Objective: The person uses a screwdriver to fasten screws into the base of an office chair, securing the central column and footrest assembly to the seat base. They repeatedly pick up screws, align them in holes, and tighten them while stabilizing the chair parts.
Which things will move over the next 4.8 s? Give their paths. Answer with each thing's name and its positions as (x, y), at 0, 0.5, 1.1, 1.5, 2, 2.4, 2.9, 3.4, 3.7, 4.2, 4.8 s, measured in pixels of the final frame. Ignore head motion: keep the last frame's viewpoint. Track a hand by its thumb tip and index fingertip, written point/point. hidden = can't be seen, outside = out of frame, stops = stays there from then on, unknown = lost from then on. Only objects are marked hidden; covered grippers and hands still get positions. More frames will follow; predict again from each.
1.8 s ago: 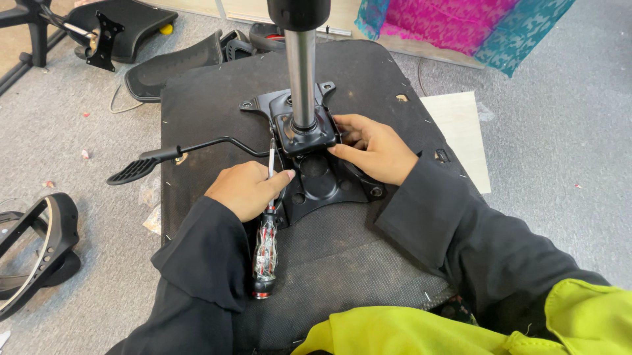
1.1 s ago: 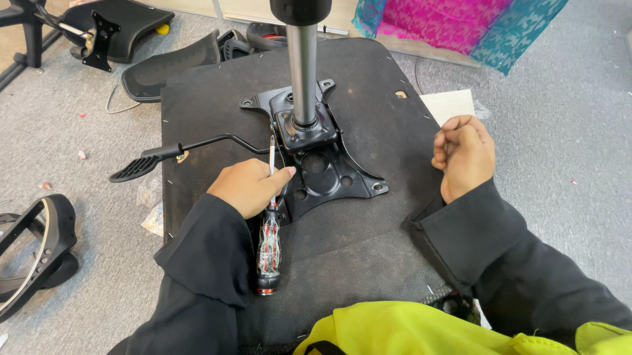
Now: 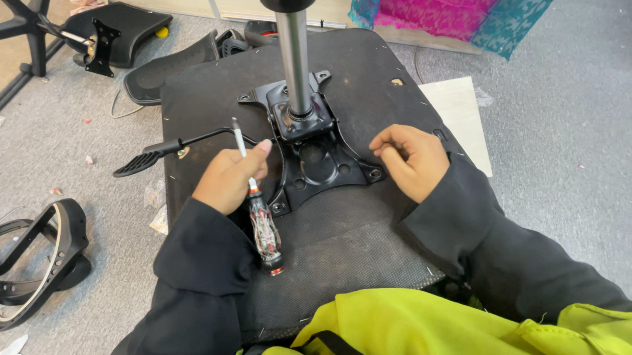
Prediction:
screwdriver with red and black patterned handle: (259, 209) (230, 210) (245, 201) (314, 174) (344, 212) (344, 206) (344, 227) (348, 221) (351, 220) (344, 225) (344, 223)
bunch of silver screws: hidden hidden hidden hidden (229, 153) (261, 139) (297, 149) (337, 160) (339, 159) (336, 157) (321, 154)
left hand: (265, 143)/(256, 181) (220, 131)/(224, 176) (228, 123)/(236, 167) (267, 111)/(291, 149) (212, 127)/(220, 134) (242, 120)/(259, 106) (343, 136)/(330, 146) (355, 165)/(346, 144) (354, 169)/(345, 155) (351, 164)/(345, 152) (273, 146)/(286, 131)
right hand: (384, 148)/(372, 148) (312, 253)/(306, 239) (299, 234)/(292, 215) (307, 195)/(296, 145) (337, 233)/(324, 207) (328, 213)/(328, 186) (332, 247)/(327, 222) (338, 246)/(340, 213) (345, 245)/(348, 211) (334, 250)/(339, 216) (345, 175)/(350, 166)

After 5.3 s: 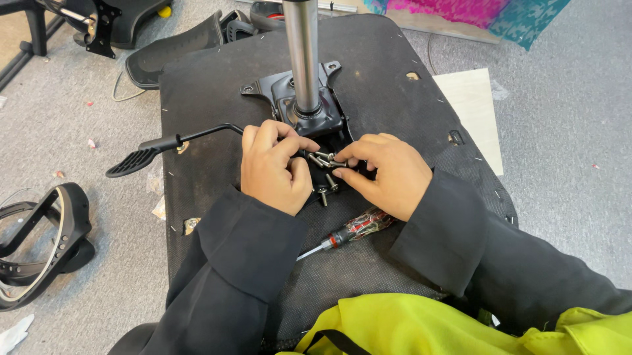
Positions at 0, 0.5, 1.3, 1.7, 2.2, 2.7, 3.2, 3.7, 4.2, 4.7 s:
single silver screw: (339, 165) (375, 128) (382, 177) (382, 176) (379, 178) (379, 179) stops
left hand: (295, 160)/(313, 150) (345, 166)/(347, 147) (373, 195)/(377, 181) (372, 195)/(373, 181) (372, 195)/(372, 178) (373, 194)/(373, 177) (374, 197)/(375, 176) (371, 197)/(372, 179) stops
right hand: (337, 176)/(340, 161) (376, 140)/(371, 130) (396, 183)/(388, 172) (397, 182)/(387, 174) (395, 186)/(386, 176) (397, 193)/(383, 180) (399, 187)/(385, 176) (397, 187)/(385, 176) (396, 188)/(383, 175) (393, 186)/(394, 176)

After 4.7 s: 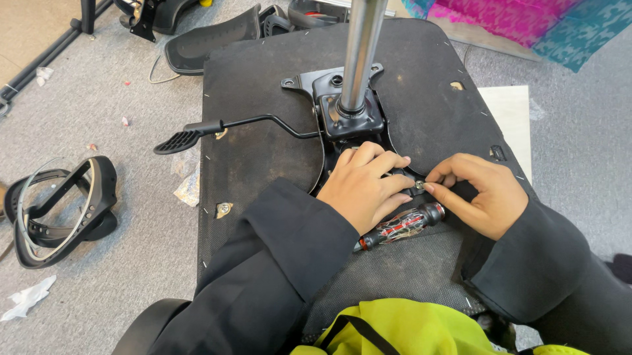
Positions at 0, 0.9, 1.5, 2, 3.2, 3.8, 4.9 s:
screwdriver with red and black patterned handle: (383, 234) (383, 234) (399, 222) (434, 189) (515, 129) (496, 149) (541, 80)
left hand: (409, 201)/(410, 184) (413, 200)/(422, 185) (421, 190)/(420, 183) (421, 191)/(420, 185) (418, 189)/(416, 184) (420, 191)/(416, 183) outside
right hand: (431, 192)/(433, 181) (435, 250)/(430, 209) (445, 225)/(434, 198) (484, 168)/(470, 149) (545, 126)/(565, 59) (504, 151)/(509, 89) (554, 34)/outside

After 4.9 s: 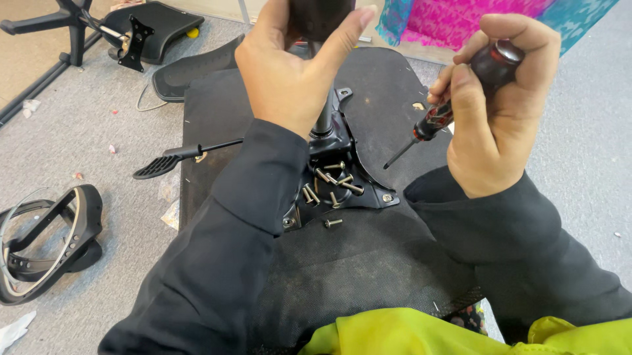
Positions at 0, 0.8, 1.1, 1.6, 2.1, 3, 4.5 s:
screwdriver with red and black patterned handle: (449, 110) (444, 120) (449, 136) (458, 170) (448, 178) (417, 188) (384, 140)
left hand: (362, 19)/outside (362, 29)/outside (340, 123)/(303, 97) (382, 234)/(374, 212) (386, 220)/(379, 205) (370, 223)/(346, 193) (344, 217)/(286, 163)
right hand: (465, 70)/(488, 44) (470, 76)/(494, 50) (482, 95)/(516, 62) (491, 130)/(525, 105) (478, 138)/(503, 120) (393, 201)/(400, 187) (336, 110)/(344, 102)

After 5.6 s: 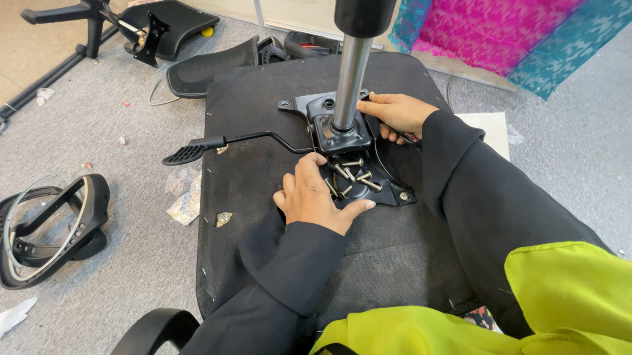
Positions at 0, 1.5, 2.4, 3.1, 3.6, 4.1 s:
screwdriver with red and black patterned handle: (405, 135) (471, 114) (466, 149) (473, 162) (467, 161) (459, 159)
left hand: (370, 205)/(322, 158) (398, 210)/(403, 190) (396, 214)/(406, 195) (395, 210)/(404, 193) stops
right hand: (361, 105)/(371, 95) (490, 101)/(499, 40) (484, 144)/(508, 95) (481, 156)/(508, 120) (473, 155)/(491, 114) (465, 140)/(466, 87)

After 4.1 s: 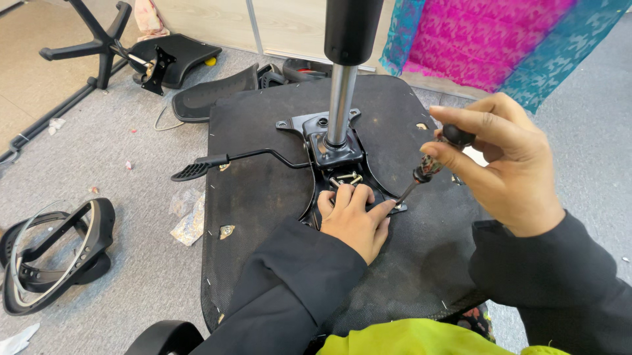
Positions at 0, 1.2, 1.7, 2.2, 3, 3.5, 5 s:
screwdriver with red and black patterned handle: (431, 166) (415, 162) (417, 161) (418, 158) (435, 159) (436, 185) (428, 169)
left hand: (386, 220)/(391, 202) (388, 219)/(391, 201) (390, 215)/(391, 201) (389, 216)/(391, 203) (329, 228)/(331, 210) (315, 214)/(322, 194) (313, 235)/(308, 203)
right hand: (434, 149)/(430, 104) (431, 157)/(417, 119) (432, 145)/(419, 103) (429, 141)/(419, 94) (442, 128)/(469, 111) (468, 191)/(491, 145) (492, 131)/(470, 127)

